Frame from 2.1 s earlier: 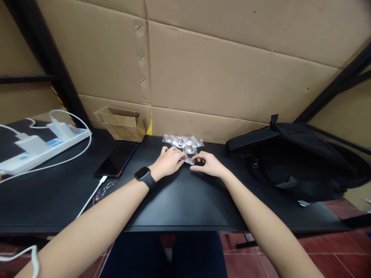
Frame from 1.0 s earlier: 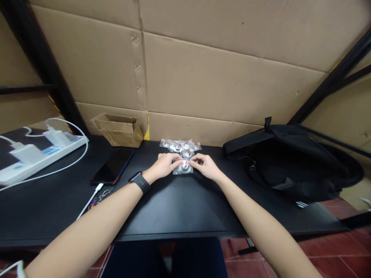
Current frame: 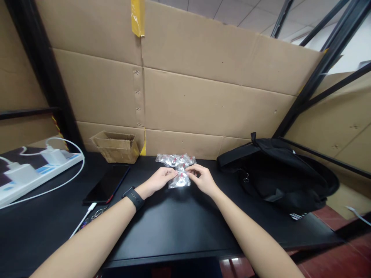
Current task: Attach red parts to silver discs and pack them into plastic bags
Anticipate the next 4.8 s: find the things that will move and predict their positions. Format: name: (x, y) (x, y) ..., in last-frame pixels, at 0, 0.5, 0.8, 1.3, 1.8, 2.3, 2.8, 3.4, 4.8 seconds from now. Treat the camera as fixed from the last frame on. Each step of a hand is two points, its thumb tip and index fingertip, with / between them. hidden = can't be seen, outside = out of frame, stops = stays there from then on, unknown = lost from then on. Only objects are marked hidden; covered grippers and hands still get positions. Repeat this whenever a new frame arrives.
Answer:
clear plastic bag: (180, 179) (180, 178) (179, 177) (180, 175) (179, 178) (178, 178) (170, 170) stops
silver disc with red part: (181, 180) (181, 178) (180, 177) (181, 176) (180, 177) (179, 178) (171, 170) stops
left hand: (179, 171)/(174, 180) (179, 170)/(174, 179) (179, 170)/(177, 177) (180, 176)/(180, 174) (179, 180)/(178, 178) (174, 178)/(175, 175) (165, 173)/(166, 164) (167, 176)/(168, 173) (163, 187)/(166, 182)
right hand: (186, 173)/(185, 172) (189, 171)/(185, 171) (190, 171)/(185, 171) (189, 168)/(188, 170) (182, 181)/(183, 173) (183, 181)/(183, 171) (188, 178)/(187, 166) (194, 178)/(192, 177) (194, 187)/(193, 181)

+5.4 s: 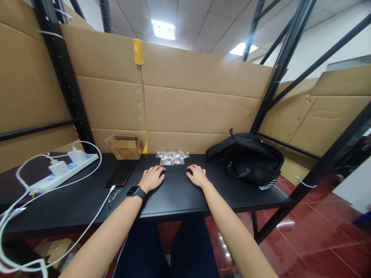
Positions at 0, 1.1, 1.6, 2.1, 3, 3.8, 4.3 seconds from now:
clear plastic bag: (166, 161) (166, 161) (166, 161) (166, 162) (172, 171) (175, 166) (175, 165)
silver disc with red part: (168, 161) (168, 161) (168, 161) (169, 165) (172, 171) (169, 168) hidden
left hand: (164, 174)/(166, 170) (164, 174)/(166, 171) (163, 174)/(165, 170) (164, 168)/(165, 162) (171, 177)/(172, 165) (171, 169)/(171, 165) (170, 171)/(168, 173)
right hand: (187, 173)/(186, 169) (187, 172)/(186, 170) (188, 172)/(187, 170) (189, 172)/(187, 170) (178, 164)/(176, 165) (178, 156)/(177, 157) (175, 153)/(175, 155)

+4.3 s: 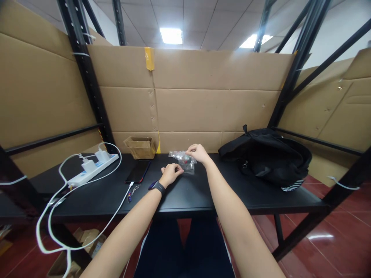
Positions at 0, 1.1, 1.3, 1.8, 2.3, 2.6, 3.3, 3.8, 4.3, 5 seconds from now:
clear plastic bag: (187, 163) (180, 156) (165, 153) (161, 155) stops
clear plastic bag: (191, 160) (191, 160) (190, 159) (190, 168) (190, 162) (190, 155) (165, 145) (161, 152) stops
clear plastic bag: hidden hidden hidden hidden hidden hidden (190, 153) (190, 154) (186, 162) (193, 158)
silver disc with red part: hidden hidden (189, 160) (190, 165) (190, 165) (188, 171) stops
left hand: (183, 170)/(181, 172) (177, 162)/(179, 161) (165, 159)/(165, 156) (186, 163)/(184, 160) (184, 170)/(184, 166) (182, 168)/(183, 157) (167, 153)/(170, 152) (171, 161)/(172, 154) (182, 168)/(183, 158) (182, 166)/(184, 158)
right hand: (187, 152)/(187, 154) (190, 150)/(188, 152) (193, 162)/(191, 158) (191, 161)/(191, 163) (193, 153)/(191, 155) (199, 148)/(197, 147) (193, 158)/(191, 157) (188, 162)/(184, 160) (188, 166)/(185, 158) (196, 157)/(195, 158)

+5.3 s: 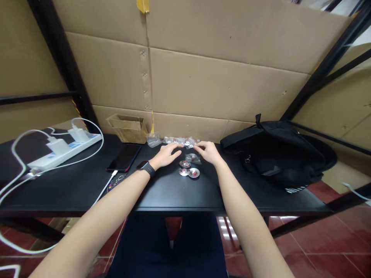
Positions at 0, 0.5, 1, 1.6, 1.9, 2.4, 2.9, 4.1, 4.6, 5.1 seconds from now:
clear plastic bag: (193, 158) (191, 157) (194, 153) (192, 147) (187, 143) (185, 142) (188, 144) (153, 138) stops
left hand: (181, 151)/(184, 148) (182, 156)/(184, 154) (189, 161)/(191, 160) (186, 150)/(189, 147) (179, 146)/(184, 140) (178, 147)/(182, 135) (185, 159)/(190, 149) (172, 149)/(175, 145) (174, 151)/(178, 146) (185, 151)/(187, 148)
right hand: (194, 147)/(193, 150) (196, 159)/(193, 157) (198, 146)/(197, 148) (198, 139)/(197, 138) (193, 145)/(199, 133) (190, 147)/(191, 144) (189, 152)/(191, 136) (194, 150)/(189, 144) (196, 147)/(195, 147) (195, 143)/(194, 145)

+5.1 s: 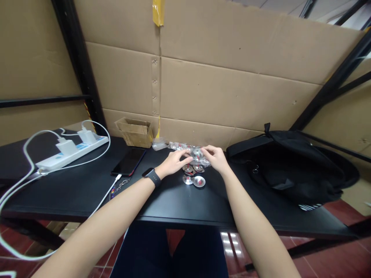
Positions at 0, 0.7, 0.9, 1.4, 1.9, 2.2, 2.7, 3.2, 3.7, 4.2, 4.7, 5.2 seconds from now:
clear plastic bag: (198, 157) (196, 156) (195, 154) (195, 152) (167, 142) (161, 144) stops
clear plastic bag: hidden hidden hidden hidden (204, 158) (204, 160) (208, 161) (206, 153) (198, 161) (200, 158) (196, 150) (194, 153)
silver disc with red part: (197, 155) (195, 162) (193, 165) stops
silver disc with red part: hidden hidden hidden hidden (203, 158) (204, 160) (208, 161) (207, 152) (195, 160) (197, 163) (195, 162) (198, 163)
left hand: (191, 158)/(193, 155) (189, 163)/(191, 157) (189, 156)/(190, 157) (194, 168)/(193, 152) (167, 150)/(170, 149) (166, 153)/(164, 149) (175, 156)/(177, 151) (181, 155)/(184, 152) (192, 165)/(193, 172) (193, 172)/(198, 168) (189, 154)/(192, 151) (192, 162)/(192, 152)
right hand: (202, 150)/(200, 152) (201, 147)/(197, 149) (200, 149)/(197, 145) (198, 152)/(203, 144) (203, 158)/(202, 153) (202, 163)/(201, 158) (209, 166)/(204, 160) (205, 156)/(205, 151) (198, 153)/(193, 155) (201, 149)/(197, 151) (200, 152)/(203, 144) (197, 155)/(200, 148)

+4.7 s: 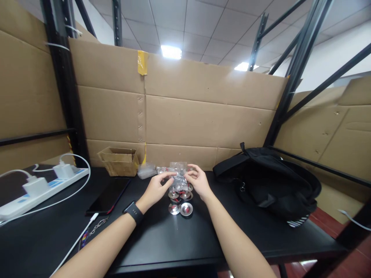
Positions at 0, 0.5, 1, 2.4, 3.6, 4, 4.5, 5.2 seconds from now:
clear plastic bag: (179, 175) (177, 178) (148, 166) (144, 173) (144, 173) (144, 173) (144, 173) hidden
clear plastic bag: hidden hidden (181, 172) (183, 186) (180, 173) (178, 175) (174, 178) (145, 169)
silver disc with red part: (180, 187) (184, 187) (188, 187) stops
silver disc with red part: hidden hidden (179, 172) (184, 180) (182, 183) (180, 185) stops
left hand: (173, 179)/(177, 175) (177, 188)/(176, 177) (151, 173)/(155, 171) (175, 185)/(173, 195) (175, 183)/(179, 179) (172, 178)/(176, 174) (173, 184)/(178, 180) (157, 180)/(157, 173)
right hand: (184, 176)/(188, 167) (182, 179)/(185, 171) (184, 175)/(185, 171) (184, 174)/(184, 177) (183, 172)/(184, 169) (182, 175)/(184, 167) (177, 176)/(182, 165) (177, 175)/(175, 171)

